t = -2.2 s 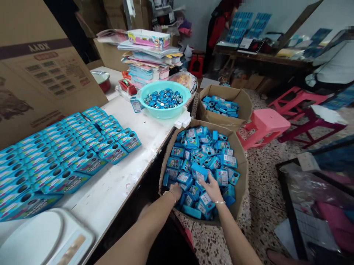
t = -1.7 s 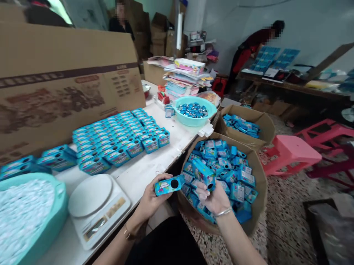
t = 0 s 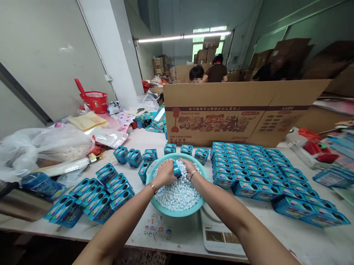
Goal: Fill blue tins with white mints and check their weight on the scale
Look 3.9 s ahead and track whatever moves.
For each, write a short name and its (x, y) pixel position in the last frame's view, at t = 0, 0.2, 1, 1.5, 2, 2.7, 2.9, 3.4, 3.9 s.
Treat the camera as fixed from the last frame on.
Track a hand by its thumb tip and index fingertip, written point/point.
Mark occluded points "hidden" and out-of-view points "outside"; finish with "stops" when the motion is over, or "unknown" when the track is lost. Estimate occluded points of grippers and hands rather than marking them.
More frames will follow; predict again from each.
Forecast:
pair of blue tins: (176, 169) (175, 167) (175, 164) (175, 168) (171, 177) (175, 168) (173, 166) (174, 167) (177, 168)
left hand: (173, 178)/(174, 164) (173, 177)/(172, 161) (178, 174)/(173, 158) (178, 178)/(174, 160) (165, 184)/(173, 171) (175, 177)/(173, 160) (175, 176)/(170, 159) (175, 176)/(172, 159) (179, 179)/(175, 161)

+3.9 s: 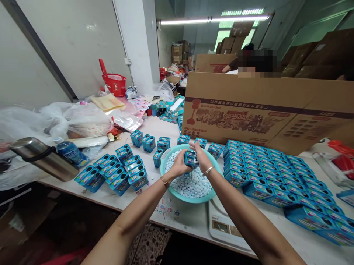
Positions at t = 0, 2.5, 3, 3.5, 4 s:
pair of blue tins: (191, 158) (193, 164) (191, 163) (182, 164) (122, 210)
left hand: (192, 169)/(190, 152) (195, 174)/(190, 155) (197, 175)/(187, 153) unknown
right hand: (197, 140)/(188, 144) (205, 147)/(193, 150) (197, 152)/(191, 147) (184, 160)/(185, 149) (162, 198)/(158, 189)

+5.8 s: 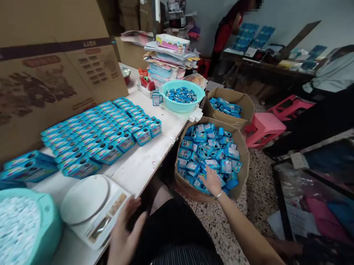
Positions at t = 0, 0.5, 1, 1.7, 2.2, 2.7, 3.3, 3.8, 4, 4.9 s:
pair of blue tins: hidden hidden (231, 168) (203, 154) (135, 172) outside outside hidden hidden outside
blue tin: hidden hidden hidden (177, 167) outside outside (134, 167) (85, 196) stops
left hand: (140, 207)/(133, 198) (202, 169)/(199, 165) (196, 171)/(197, 162) (176, 176)/(169, 161) (85, 263)/(89, 239) outside unknown
right hand: (200, 175)/(201, 167) (208, 174)/(205, 160) (237, 166)/(235, 163) (212, 151)/(205, 148) (144, 166)/(137, 171) outside/(55, 258) (139, 165)/(148, 153) outside outside outside

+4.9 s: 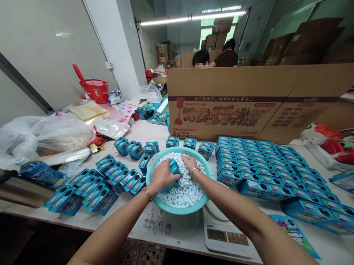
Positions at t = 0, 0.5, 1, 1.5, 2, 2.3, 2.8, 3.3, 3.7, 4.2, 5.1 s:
pair of blue tins: (173, 172) (174, 176) (174, 164) (173, 163) (174, 177) (177, 173) (178, 166) (178, 165) (175, 160) (177, 165) (170, 186)
left hand: (178, 174)/(171, 162) (177, 184)/(170, 169) (178, 171)/(169, 157) (179, 170)/(171, 157) (170, 186)/(172, 170) (175, 183)/(174, 171) (180, 173)/(172, 158) (182, 170)/(173, 157) (181, 169)/(172, 156) (183, 172)/(172, 156) (175, 199)/(168, 173)
right hand: (181, 154)/(179, 157) (176, 157)/(177, 158) (173, 145)/(174, 146) (174, 138)/(167, 150) (187, 162)/(188, 162) (185, 160)/(183, 162) (180, 148)/(180, 150) (180, 138)/(173, 149) (175, 137)/(166, 149) (188, 140)/(174, 145) (181, 179)/(179, 179)

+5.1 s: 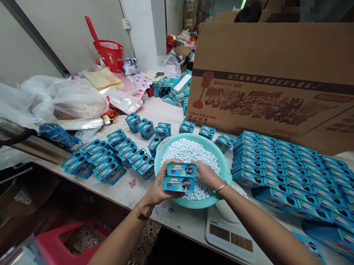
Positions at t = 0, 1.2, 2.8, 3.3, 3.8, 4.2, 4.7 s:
pair of blue tins: (180, 178) hidden (122, 185) hidden hidden hidden hidden
blue tin: (309, 247) (309, 247) (309, 247) (308, 255) outside outside outside
right hand: (191, 170)/(188, 169) (210, 139)/(208, 139) (206, 193)/(201, 190) (286, 248)/(321, 249) outside outside outside

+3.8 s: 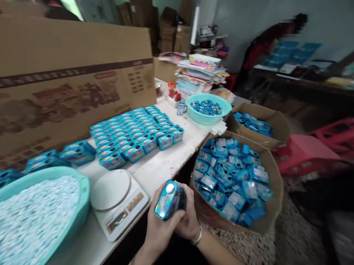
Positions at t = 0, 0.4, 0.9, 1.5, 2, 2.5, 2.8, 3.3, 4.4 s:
blue tin: (169, 200) (173, 200) (175, 201) (113, 217) outside outside outside outside outside
blue tin: hidden hidden (211, 177) (155, 193) outside outside outside outside outside
left hand: (179, 207)/(165, 184) (180, 201)/(171, 195) (181, 200)/(172, 195) (123, 220)/(116, 205) outside outside outside outside outside
right hand: (162, 221)/(182, 186) (224, 197)/(224, 187) (208, 183)/(214, 168) (157, 212)/(148, 179) outside outside outside outside outside

